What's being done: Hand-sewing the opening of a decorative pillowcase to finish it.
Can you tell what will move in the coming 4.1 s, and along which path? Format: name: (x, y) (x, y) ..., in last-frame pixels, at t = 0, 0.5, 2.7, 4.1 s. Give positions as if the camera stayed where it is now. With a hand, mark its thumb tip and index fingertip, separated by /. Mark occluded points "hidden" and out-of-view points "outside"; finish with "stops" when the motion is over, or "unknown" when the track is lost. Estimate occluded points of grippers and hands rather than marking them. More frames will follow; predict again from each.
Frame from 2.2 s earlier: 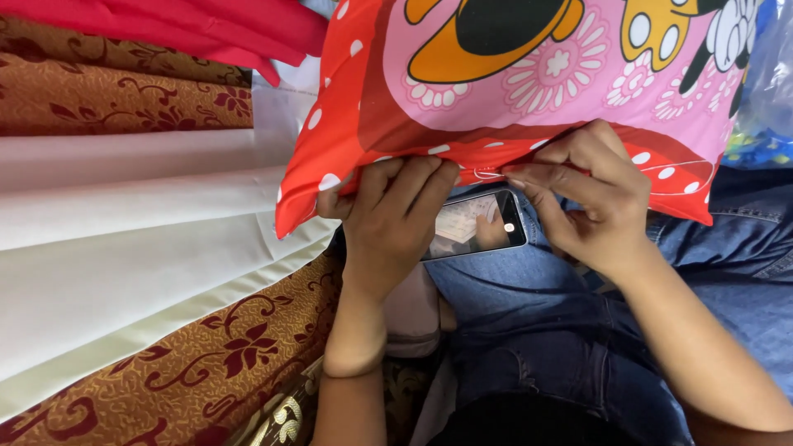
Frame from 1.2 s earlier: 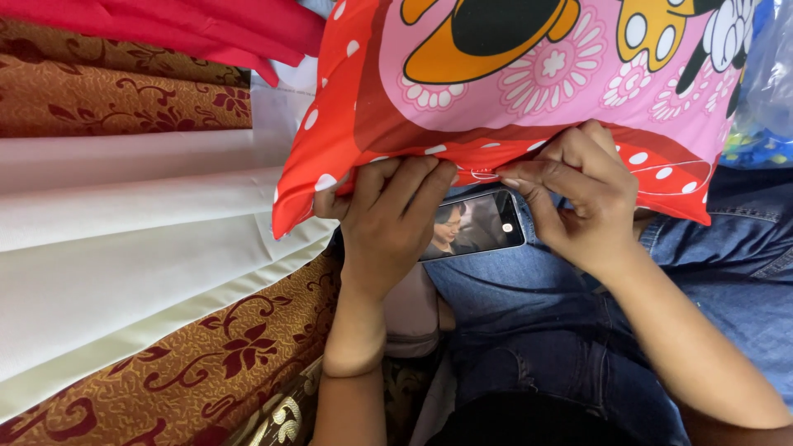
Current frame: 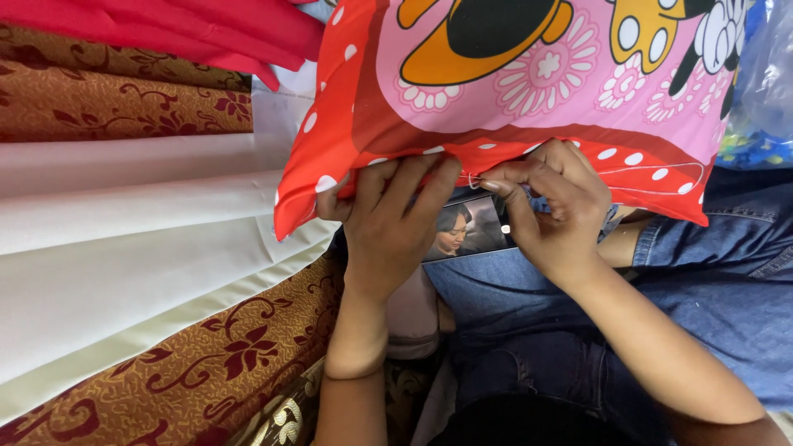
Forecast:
red and pink cartoon pillow: (520, 90) (522, 91) (523, 102) (537, 101)
sewing needle with white thread: (477, 181) (476, 189) (750, 302) (434, 248)
left hand: (424, 183)/(452, 166) (423, 190)/(451, 188) (459, 264)/(462, 248) (405, 416)/(412, 367)
right hand: (493, 170)/(488, 176) (481, 188)/(486, 181) (742, 268)/(736, 238) (628, 231)/(658, 232)

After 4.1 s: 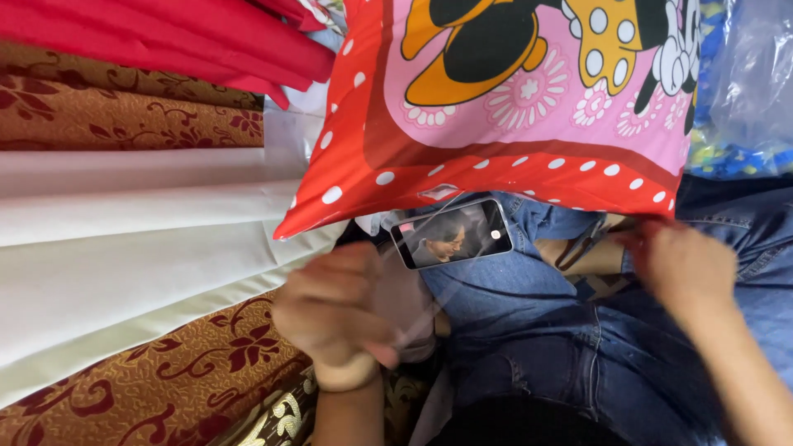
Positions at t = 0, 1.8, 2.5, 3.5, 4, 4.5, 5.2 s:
sewing needle with white thread: (428, 248) (530, 200) (472, 187) (472, 188) (469, 188) stops
left hand: (387, 365)/(398, 335) (444, 193)/(446, 200) (415, 173)/(422, 187) (430, 184)/(436, 185) (420, 180)/(433, 186) (422, 177)/(433, 182) (408, 180)/(433, 182)
right hand: (614, 238)/(644, 240) (734, 225)/(704, 232) (477, 194)/(479, 191) (476, 192)/(482, 194) (478, 194)/(480, 190) (481, 193)/(477, 187) (489, 191)/(476, 191)

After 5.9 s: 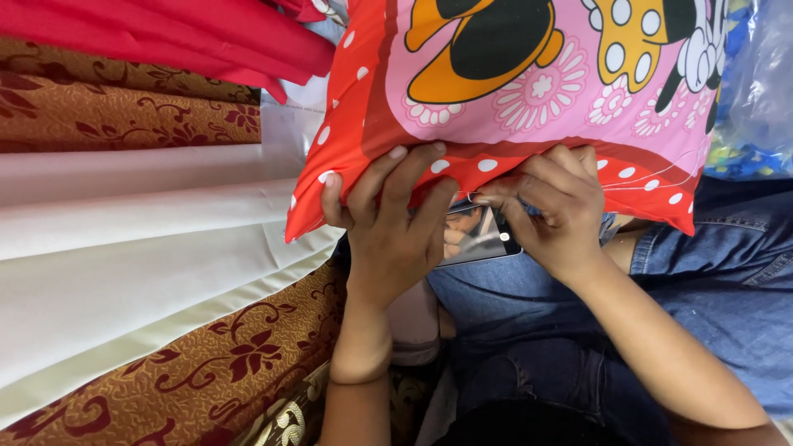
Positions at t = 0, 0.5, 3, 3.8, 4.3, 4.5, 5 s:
sewing needle with white thread: (472, 197) (471, 197) (671, 228) (476, 185) stops
right hand: (489, 186)/(478, 196) (493, 190)/(479, 195) (670, 228)/(649, 228) (498, 183)/(488, 184) (496, 182)/(488, 181) (500, 181)/(486, 183) (495, 178)/(482, 183)

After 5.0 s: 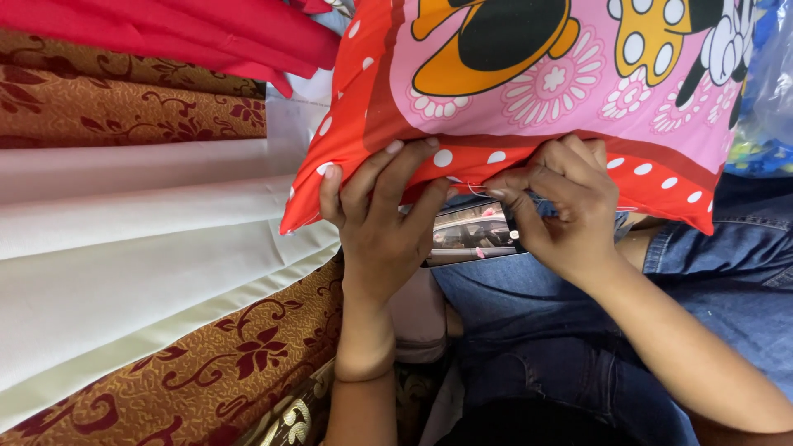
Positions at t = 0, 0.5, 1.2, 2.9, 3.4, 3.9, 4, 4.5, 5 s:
red and pink cartoon pillow: (522, 99) (521, 99) (524, 99) (538, 99) (541, 98) (531, 97) (529, 99) (523, 98) (522, 98)
sewing needle with white thread: (481, 188) (475, 188) (471, 192) hidden hidden (598, 212) (532, 215) (485, 188) (483, 187)
left hand: (443, 179)/(441, 192) (435, 180)/(442, 190) (427, 193)/(450, 178) (452, 179)/(443, 184) (456, 182)/(444, 185) (443, 184)/(447, 187) (439, 186)/(445, 190) (434, 178)/(442, 183) (434, 177)/(438, 184)

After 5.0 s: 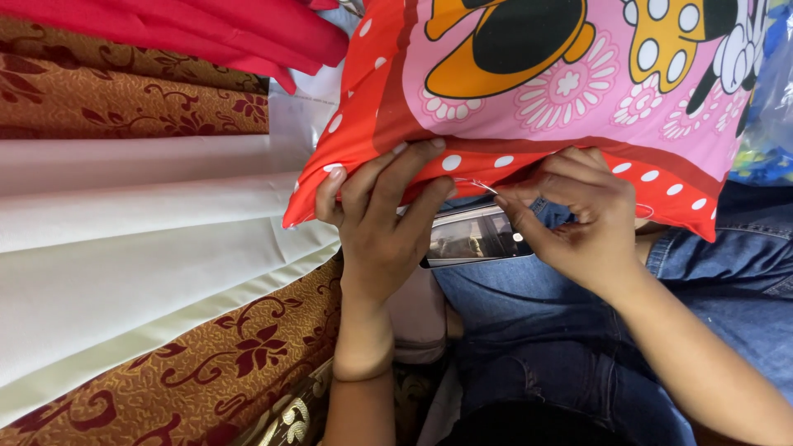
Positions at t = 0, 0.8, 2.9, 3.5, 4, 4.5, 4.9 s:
red and pink cartoon pillow: (533, 102) (535, 104) (554, 99) (557, 102) (549, 103) (530, 103) (528, 101)
sewing needle with white thread: (489, 190) (486, 192) hidden hidden (666, 228) (479, 194) (479, 188)
left hand: (442, 178)/(446, 186) (439, 179)/(446, 183) (454, 179)/(462, 194) (452, 161)/(463, 186) (458, 179)/(462, 190) (443, 174)/(440, 190) (442, 173)/(441, 187)

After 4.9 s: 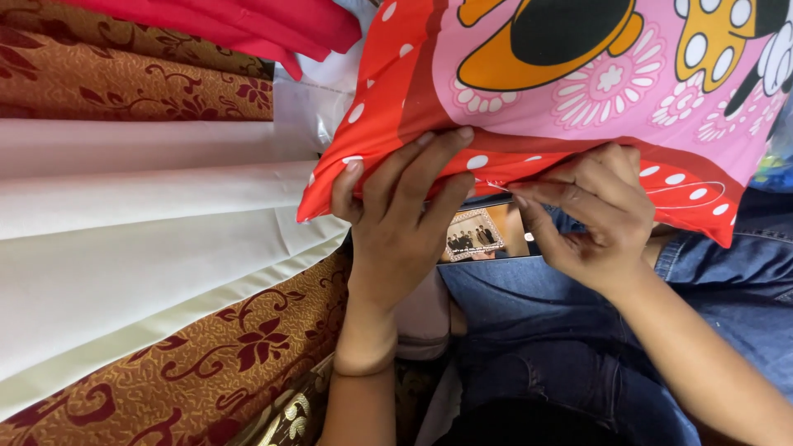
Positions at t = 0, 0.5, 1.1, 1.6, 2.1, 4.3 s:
left hand: (467, 172)/(464, 186) (467, 173)/(465, 186) (467, 171)/(464, 187) (466, 170)/(463, 183) (462, 172)/(464, 184) (451, 184)/(474, 183)

